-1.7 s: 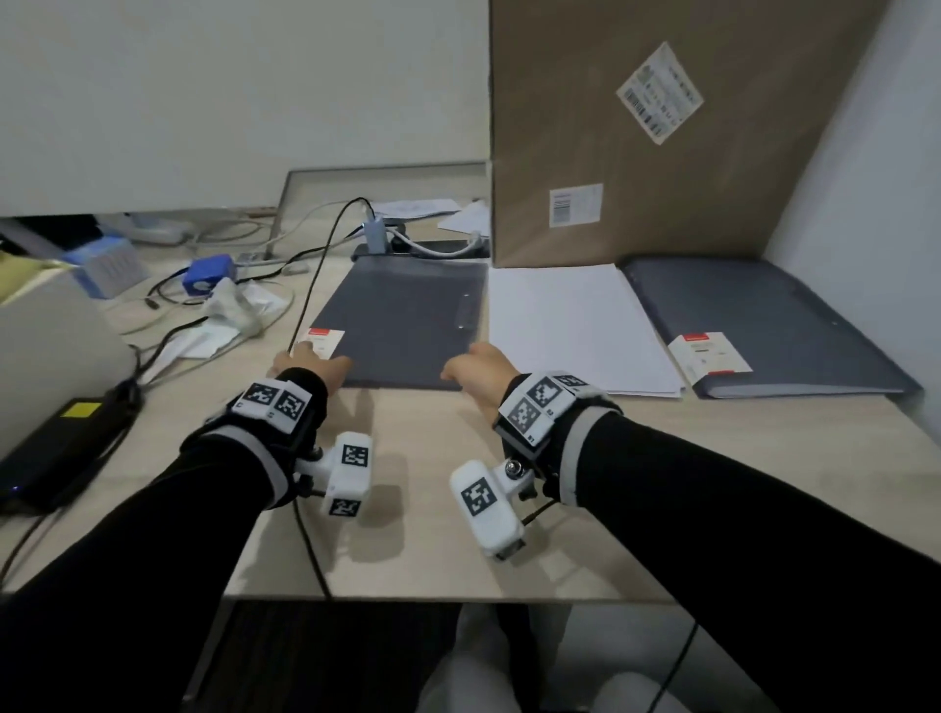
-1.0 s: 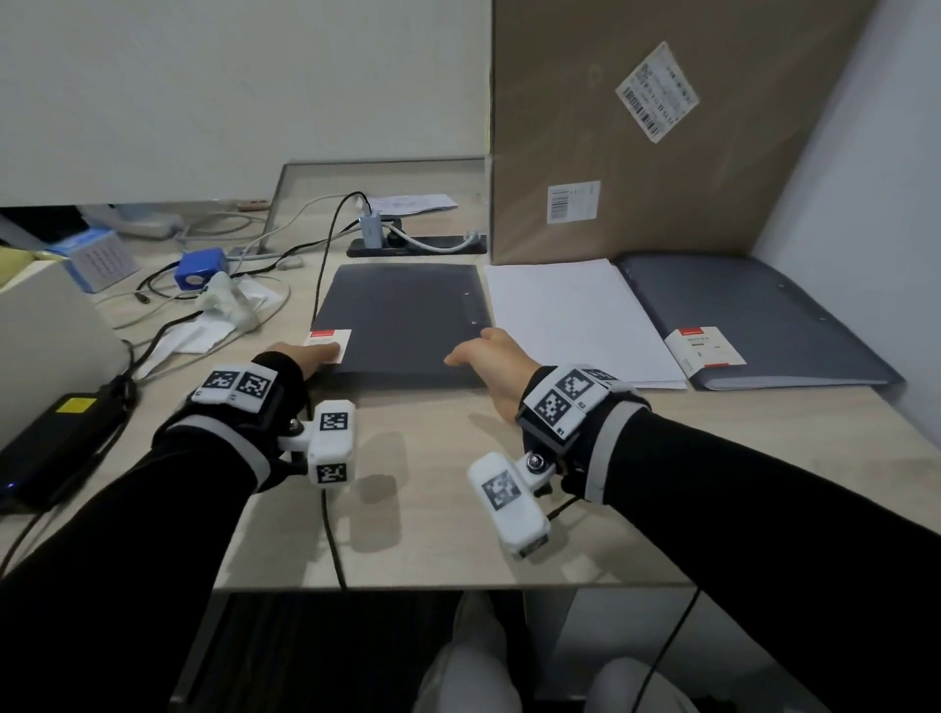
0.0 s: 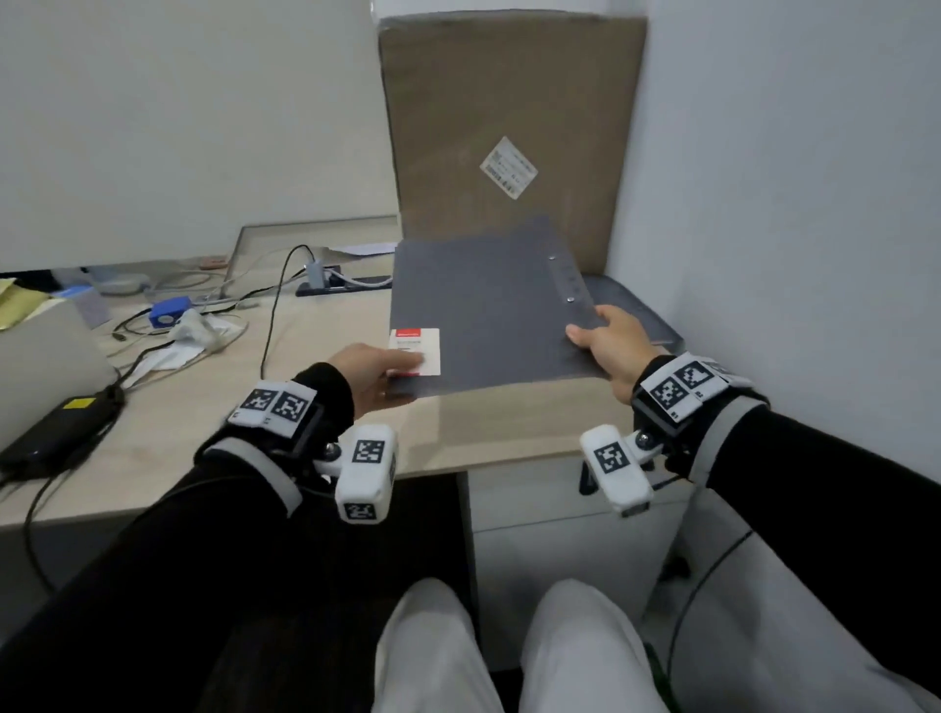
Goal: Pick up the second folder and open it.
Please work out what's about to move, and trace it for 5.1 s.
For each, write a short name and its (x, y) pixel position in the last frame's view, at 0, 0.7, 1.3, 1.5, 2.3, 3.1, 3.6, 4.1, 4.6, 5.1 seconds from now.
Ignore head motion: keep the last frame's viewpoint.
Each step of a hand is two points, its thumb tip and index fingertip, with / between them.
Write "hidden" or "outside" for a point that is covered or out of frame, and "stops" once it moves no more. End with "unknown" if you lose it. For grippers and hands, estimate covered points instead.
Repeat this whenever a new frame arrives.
grey plastic clip folder: (491, 309) (671, 451) (599, 469) (540, 448) (576, 442) (576, 448) (573, 470) (567, 478) (582, 482) (563, 474)
left hand: (419, 364)/(422, 364) (599, 472)/(602, 464) (545, 274)/(579, 348) (434, 330)/(466, 346) (408, 480)/(394, 475) (411, 475)/(408, 431) (402, 404)/(389, 412) (427, 366)/(420, 370) (573, 431)/(564, 389) (573, 432)/(565, 389)
right hand: (569, 331)/(569, 317) (773, 463)/(764, 451) (571, 282)/(538, 278) (468, 350)/(457, 327) (506, 451)/(522, 401) (501, 464)/(519, 405) (494, 478)/(510, 416) (489, 437)/(508, 397) (585, 398)/(595, 359) (573, 395)/(585, 364)

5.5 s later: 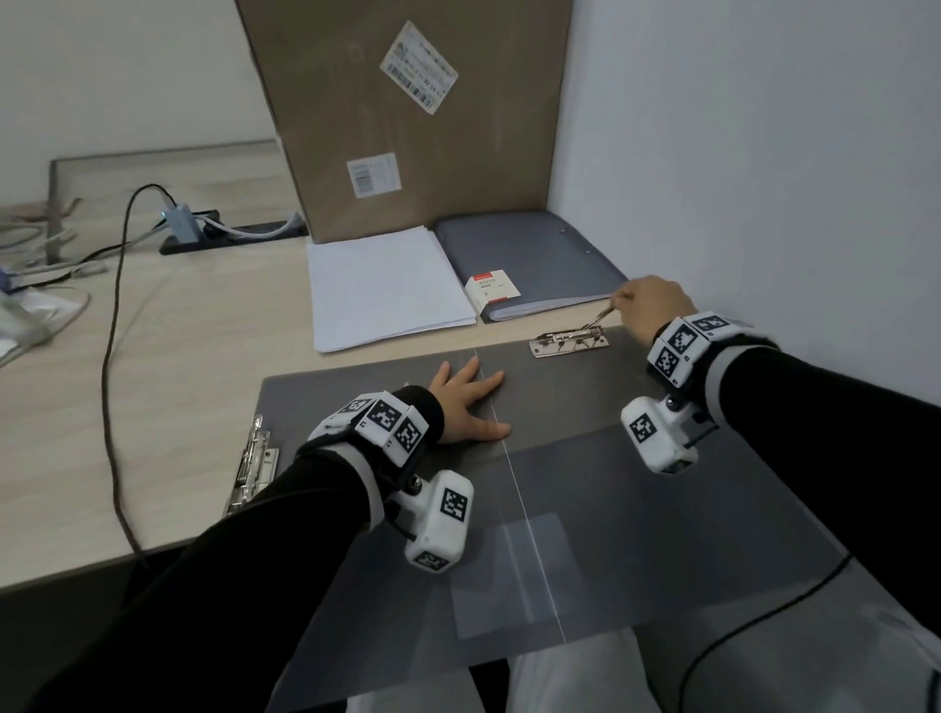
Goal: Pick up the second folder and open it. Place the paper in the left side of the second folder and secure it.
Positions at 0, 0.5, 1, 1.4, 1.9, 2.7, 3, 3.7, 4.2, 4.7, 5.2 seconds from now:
stack of white paper: (387, 285) (387, 285) (387, 285) (382, 283) (386, 279) (390, 235) (378, 268) (359, 282) (380, 373) (346, 453) (349, 474)
left hand: (509, 429)/(502, 369) (495, 402)/(481, 360) (338, 320)/(320, 305) (345, 308)/(317, 307) (342, 286)/(335, 302) (293, 315)/(295, 295) (296, 295)/(305, 283) (300, 350)/(306, 345) (241, 402)/(247, 394) (231, 465)/(249, 434) (245, 475)/(266, 435)
right hand: (626, 302)/(615, 314) (613, 314)/(604, 294) (451, 311)/(455, 288) (438, 307)/(456, 292) (446, 316)/(458, 309) (460, 249)/(448, 235) (437, 285)/(435, 277) (418, 340)/(426, 324) (448, 409)/(445, 417) (424, 484)/(433, 485) (453, 524)/(445, 507)

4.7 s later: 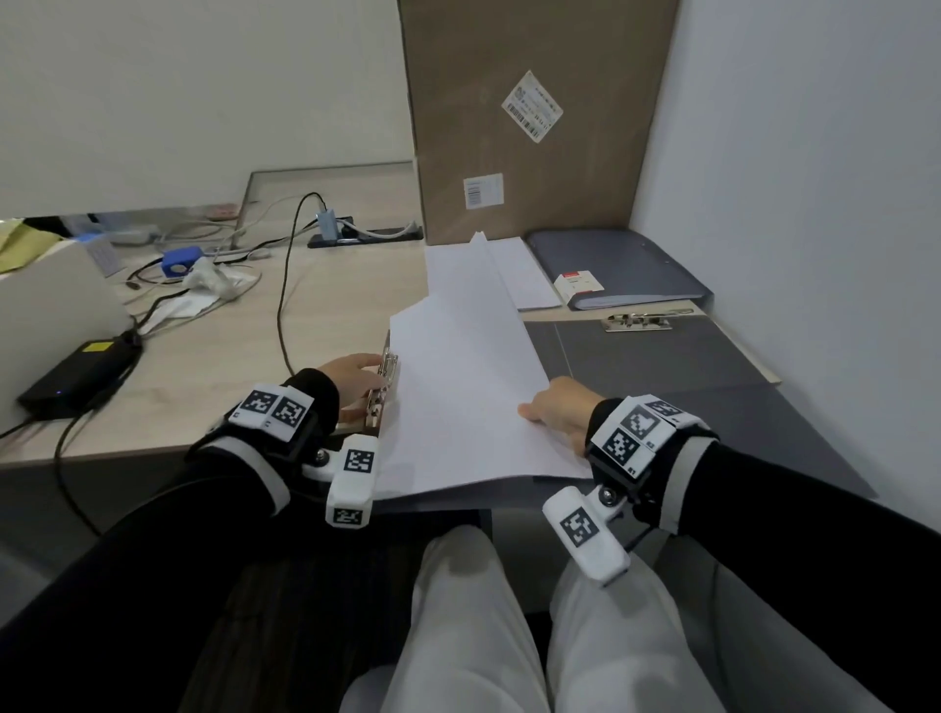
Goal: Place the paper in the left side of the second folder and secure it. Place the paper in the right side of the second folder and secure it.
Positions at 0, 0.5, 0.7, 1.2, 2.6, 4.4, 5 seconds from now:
stack of white paper: (462, 385) (467, 397) (469, 403) (477, 411) (470, 423) stops
stack of white paper: (507, 271) (507, 271) (507, 271) (507, 271) (507, 271) (493, 211) (494, 167)
left hand: (381, 381)/(390, 365) (388, 391)/(400, 369) (415, 406)/(408, 375) (419, 413)/(412, 379) (389, 428)/(375, 376) (440, 270)/(437, 261) (438, 268)/(434, 252)
right hand: (522, 413)/(533, 407) (548, 436)/(543, 422) (547, 432)/(547, 430) (492, 380)/(527, 322) (437, 438)/(457, 361) (534, 286)/(549, 299) (546, 243)/(534, 232)

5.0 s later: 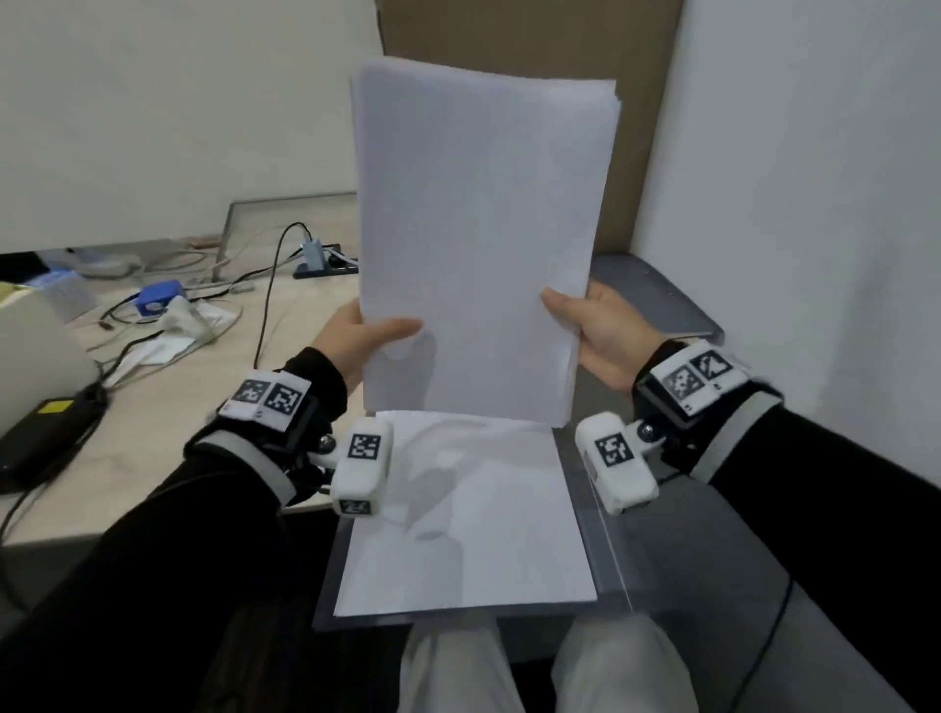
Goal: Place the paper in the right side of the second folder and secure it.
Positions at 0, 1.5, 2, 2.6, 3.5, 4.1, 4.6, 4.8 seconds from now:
grey plastic clip folder: (591, 507) (585, 484) (528, 449) (435, 397) stops
stack of white paper: (463, 507) (489, 475) (440, 461) (323, 432) stops
stack of white paper: (476, 247) (671, 365) (655, 412) (533, 389) (566, 454) (560, 454) (568, 461) (568, 464)
left hand: (421, 329)/(418, 305) (532, 409)/(539, 396) (527, 477)/(526, 423) (445, 355)/(457, 371) (456, 435)/(453, 425) (465, 421)/(460, 421) (517, 502)/(484, 422) (518, 591)/(502, 457)
right hand: (542, 296)/(529, 285) (736, 377)/(736, 376) (715, 433)/(724, 438) (592, 414)/(593, 414) (650, 432)/(652, 431) (651, 432)/(647, 431) (657, 455)/(657, 426) (657, 478)/(657, 442)

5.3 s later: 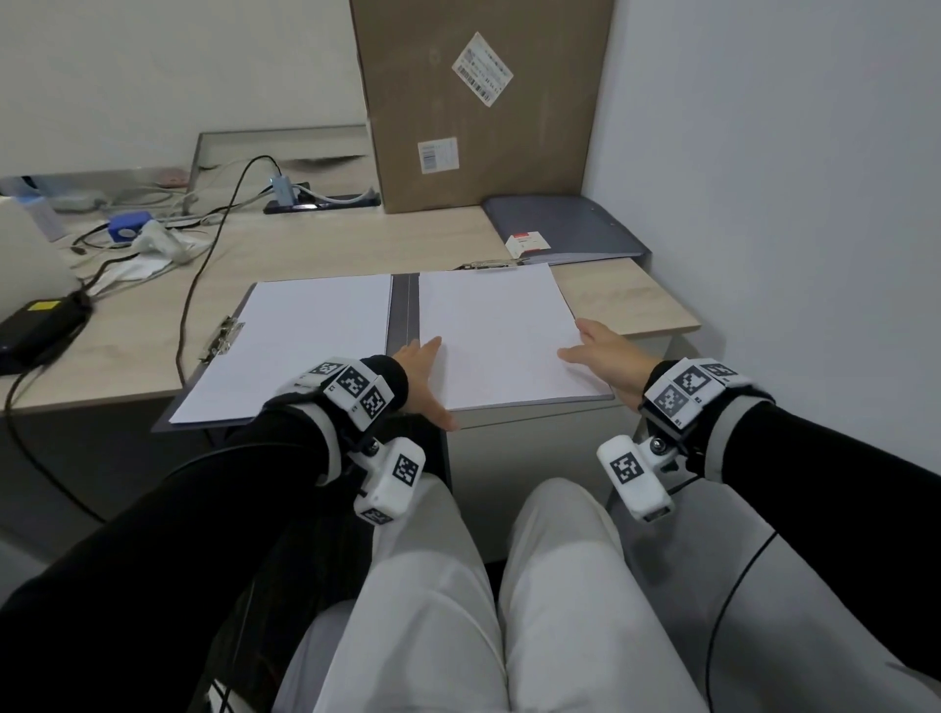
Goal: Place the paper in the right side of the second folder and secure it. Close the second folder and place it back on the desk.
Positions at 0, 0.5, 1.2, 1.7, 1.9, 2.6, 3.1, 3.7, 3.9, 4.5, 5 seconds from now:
left hand: (455, 428)/(433, 334) (459, 428)/(429, 338) (476, 273)/(466, 256) (517, 264)/(522, 260) (526, 263)/(527, 253) (445, 241)/(462, 244) (438, 260)/(447, 265) (447, 261)/(425, 272) (455, 264)/(432, 283) (428, 309)/(433, 290) (452, 369)/(435, 330)
right hand: (556, 353)/(576, 324) (557, 354)/(578, 323) (526, 289)/(543, 264) (515, 299)/(540, 271) (515, 299)/(540, 271) (514, 300)/(540, 273) (514, 300)/(540, 273) (514, 299)/(541, 272) (516, 298)/(542, 272) (575, 288)/(570, 278) (566, 329)/(578, 344)

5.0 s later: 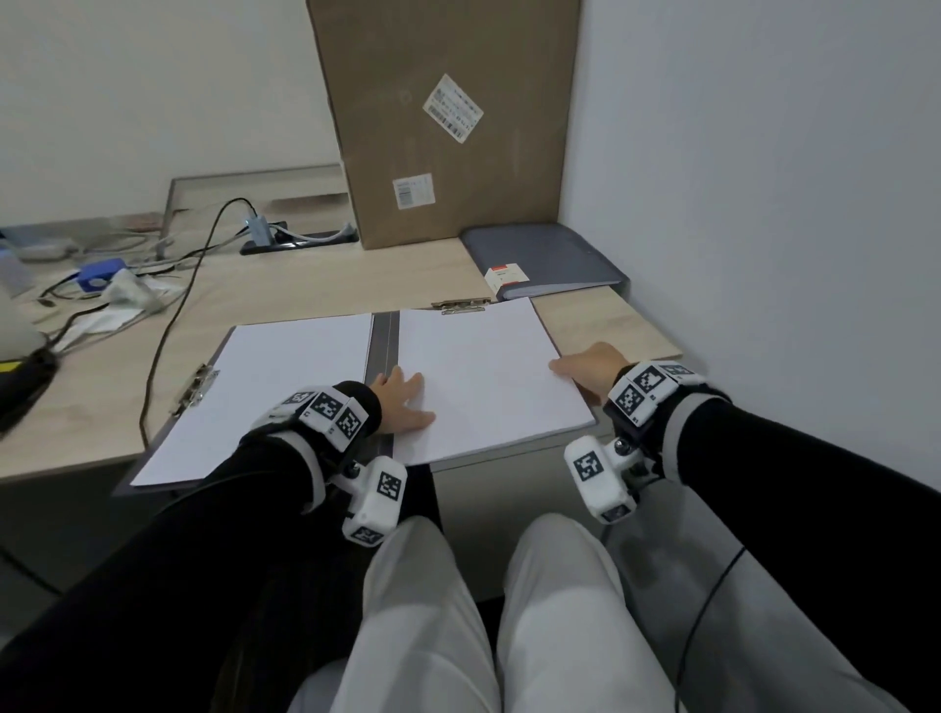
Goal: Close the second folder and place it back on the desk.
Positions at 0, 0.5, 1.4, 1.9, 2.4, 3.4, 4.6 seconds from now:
grey plastic clip folder: (382, 375) (420, 364) (466, 346) (463, 342) (458, 323) (539, 239) (534, 237)
stack of white paper: (268, 382) (268, 382) (384, 345) (381, 318) hidden hidden hidden
stack of white paper: (485, 375) (519, 333) (554, 331) (546, 325) (541, 321) hidden hidden
left hand: (432, 414)/(415, 373) (458, 396)/(437, 359) (346, 368)/(302, 365) (306, 298)/(286, 293) (494, 212)/(483, 172) (457, 286)/(467, 298) (525, 284)/(505, 263)
right hand: (547, 367)/(561, 381) (577, 328)/(573, 303) (627, 317)/(632, 315) (625, 315)/(617, 314) (611, 280)/(604, 289) (596, 250)/(590, 234) (547, 282)/(554, 281)

